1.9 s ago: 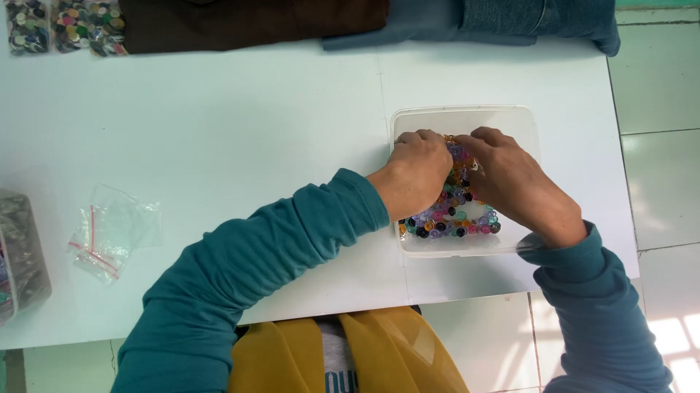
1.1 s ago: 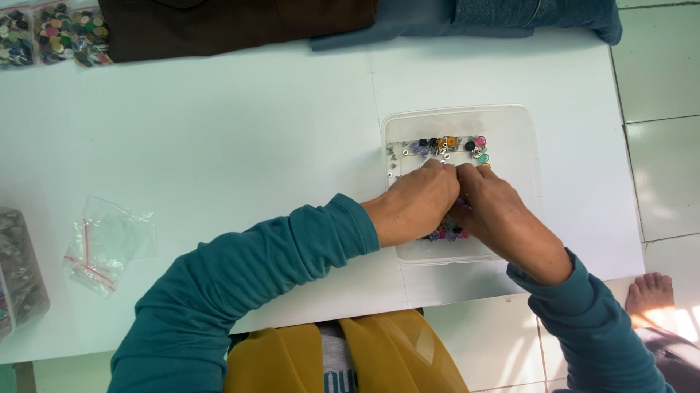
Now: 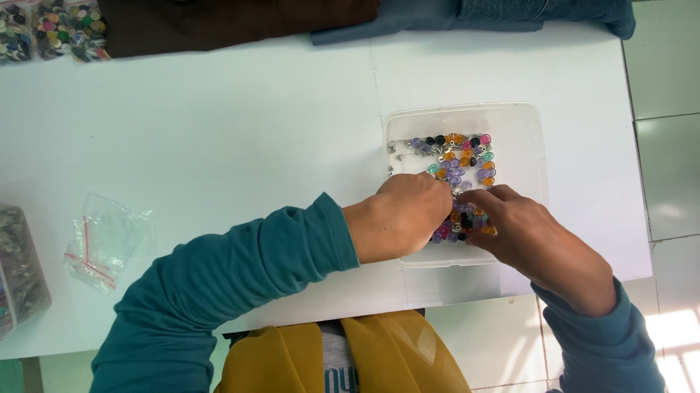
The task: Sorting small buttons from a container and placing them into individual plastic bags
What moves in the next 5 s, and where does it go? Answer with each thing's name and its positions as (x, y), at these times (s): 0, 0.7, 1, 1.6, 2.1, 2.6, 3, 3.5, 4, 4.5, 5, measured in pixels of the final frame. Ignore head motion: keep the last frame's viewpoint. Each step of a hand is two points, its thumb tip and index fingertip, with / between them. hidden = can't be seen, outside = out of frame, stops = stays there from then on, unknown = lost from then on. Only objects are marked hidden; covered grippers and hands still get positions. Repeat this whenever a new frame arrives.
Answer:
orange button: hidden hidden hidden hidden hidden (306, 197) (263, 197) (265, 190) stops
orange button: hidden hidden hidden hidden hidden (337, 211) (287, 194) (285, 187) stops
left hand: (420, 218)/(431, 210) (440, 167)/(457, 155) (430, 157)/(445, 157) (425, 178)/(425, 179) (419, 174)/(428, 181) (303, 199)/(298, 195) (262, 200)/(256, 196) (264, 193)/(257, 188) (299, 182)/(298, 172) (432, 164)/(432, 170) (432, 156)/(430, 162)
right hand: (472, 240)/(460, 199) (481, 175)/(467, 155) (489, 182)/(475, 161) (460, 185)/(453, 174) (461, 187)/(465, 179) (333, 222)/(329, 206) (286, 201)/(281, 189) (283, 195)/(278, 181) (306, 219)/(295, 204) (457, 187)/(454, 177) (450, 190)/(446, 184)

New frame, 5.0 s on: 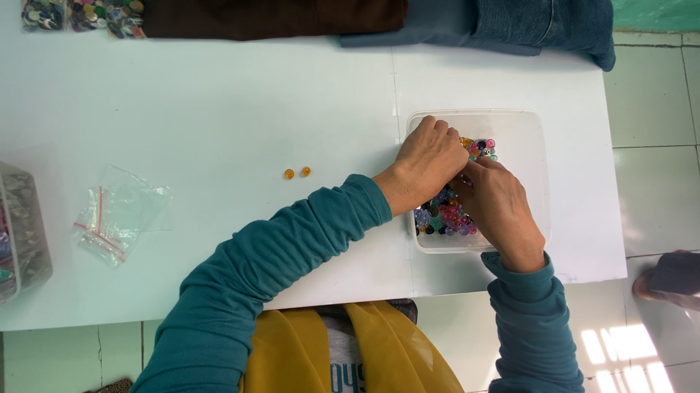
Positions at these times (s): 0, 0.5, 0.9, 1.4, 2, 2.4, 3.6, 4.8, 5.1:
orange button: hidden (388, 160) (282, 201) (288, 196) stops
orange button: hidden (430, 170) (313, 199) (306, 192) stops
left hand: (444, 154)/(442, 160) (390, 168)/(376, 159) (283, 205)/(274, 196) (289, 200)/(280, 192) (288, 200)/(277, 184) (391, 196)/(388, 195) (459, 183)/(459, 184) (288, 220)/(276, 212) (286, 220)/(274, 209)
right hand: (460, 185)/(456, 180) (428, 178)/(426, 167) (308, 202)/(302, 192) (303, 194)/(299, 187) (304, 199)/(300, 184) (427, 194)/(422, 181) (470, 213)/(468, 194) (302, 217)/(307, 210) (304, 216)/(308, 206)

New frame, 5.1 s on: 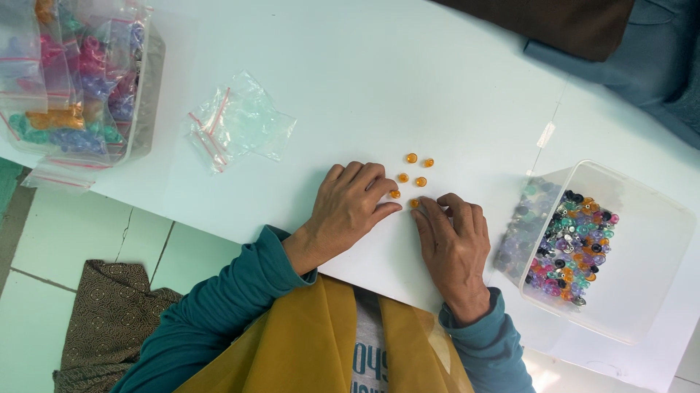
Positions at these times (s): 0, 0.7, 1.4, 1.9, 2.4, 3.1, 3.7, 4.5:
orange button: hidden hidden hidden hidden hidden (458, 137) (416, 144) (416, 144)
orange button: hidden hidden hidden hidden (611, 286) (461, 182) (432, 149) (432, 149)
left hand: (395, 202)/(392, 187) (541, 244)/(547, 266) (573, 268)/(571, 270) (571, 271)/(574, 274) (564, 262)/(571, 273) (452, 145)/(456, 132) (413, 146)/(414, 134) (592, 228)/(592, 243)
right hand: (419, 208)/(426, 200) (604, 278)/(606, 270) (590, 280)/(601, 291) (589, 286)/(585, 293) (620, 296)/(624, 290) (465, 189)/(473, 176) (436, 153)/(439, 142) (627, 265)/(626, 261)

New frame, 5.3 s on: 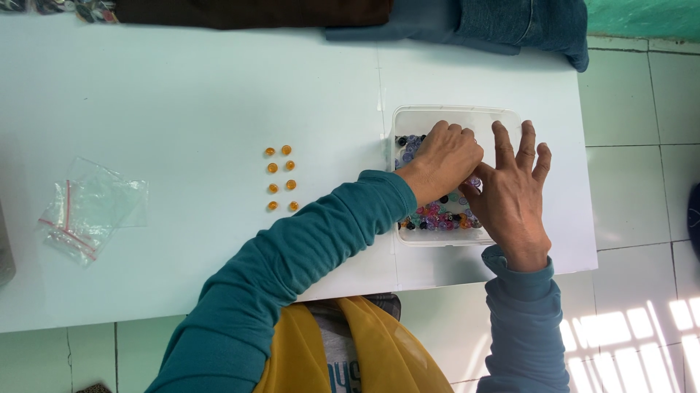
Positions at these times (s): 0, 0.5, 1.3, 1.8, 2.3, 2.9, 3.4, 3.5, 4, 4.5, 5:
orange button: hidden (449, 170) (292, 226) (290, 223) hidden hidden hidden hidden (290, 225) stops
small clear zip bag: (95, 207) (95, 207) (95, 207) (95, 207) (95, 207) (108, 231) (166, 208) (172, 186) (268, 155) (252, 171) (264, 172)
left hand: (465, 154)/(460, 159) (416, 168)/(416, 163) (261, 237)/(261, 238) (264, 228)/(263, 229) (143, 247)/(136, 240) (101, 266)/(110, 265) (123, 217)/(151, 208) (139, 193)/(124, 231) (249, 161)/(241, 167) (207, 161)/(213, 180) (274, 189)/(254, 141)
right hand: (463, 188)/(470, 175) (453, 175)/(453, 166) (292, 229)/(293, 221) (290, 227)/(288, 215) (179, 230)/(169, 219) (134, 229)/(135, 225) (164, 267)/(153, 259) (187, 246)/(175, 235) (256, 178)/(257, 159) (247, 192)/(257, 165) (247, 193)/(255, 181)

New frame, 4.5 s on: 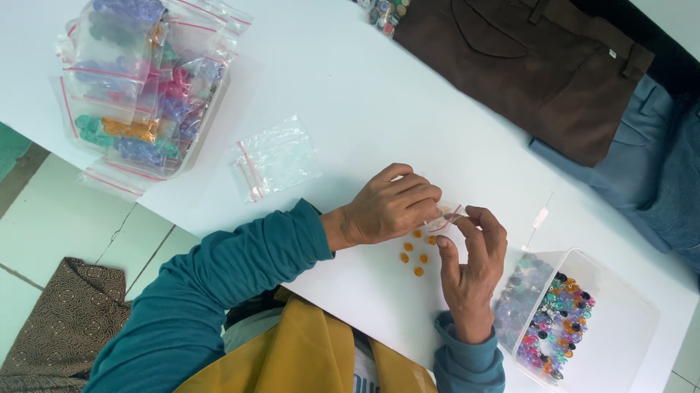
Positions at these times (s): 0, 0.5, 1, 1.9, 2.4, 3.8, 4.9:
small clear zip bag: (444, 218) (443, 221) (432, 222) (427, 205) stops
left hand: (432, 195)/(424, 211) (440, 239)/(468, 201) (432, 247)/(447, 212) (425, 223)/(436, 190) stops
right hand: (443, 238)/(453, 217) (427, 232)/(441, 227) (424, 240)/(434, 226) (442, 207)/(445, 201) (444, 219)/(449, 207) (446, 217)/(451, 205) (446, 229)/(454, 221)

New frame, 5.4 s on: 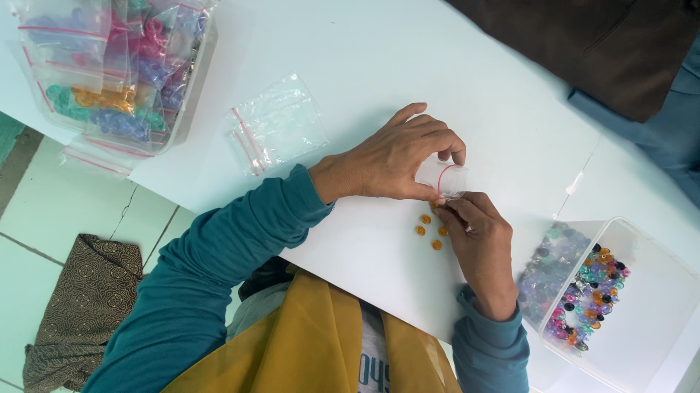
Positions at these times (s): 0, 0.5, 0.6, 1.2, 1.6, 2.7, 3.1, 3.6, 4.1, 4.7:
orange button: (434, 205) (465, 196) (463, 195) hidden hidden hidden hidden hidden hidden hidden
orange button: (420, 230) (420, 230) (420, 230) (420, 230) (420, 230) (420, 230) (420, 230) (412, 233) (479, 215) (469, 210)
small clear zip bag: (443, 177) (443, 179) (443, 179) (443, 181) (443, 179) (444, 191) (446, 188) (447, 188) (450, 196) (448, 198)
left hand: (440, 204)/(455, 163) (441, 207)/(456, 167) (440, 207)/(455, 168) (441, 207)/(456, 168) (439, 201)/(457, 162) (440, 216)/(457, 177) (441, 214)/(456, 175) (442, 212)/(457, 174) (453, 223)/(464, 186) (451, 227)/(467, 191)
right hand: (439, 211)/(443, 204) (463, 203)/(475, 187) (463, 201)/(475, 185) (479, 206)/(487, 194) (439, 231)/(440, 211) (460, 212)/(471, 195) (466, 223)/(474, 204) (412, 240)/(410, 227) (473, 220)/(481, 206) (466, 216)/(474, 195)

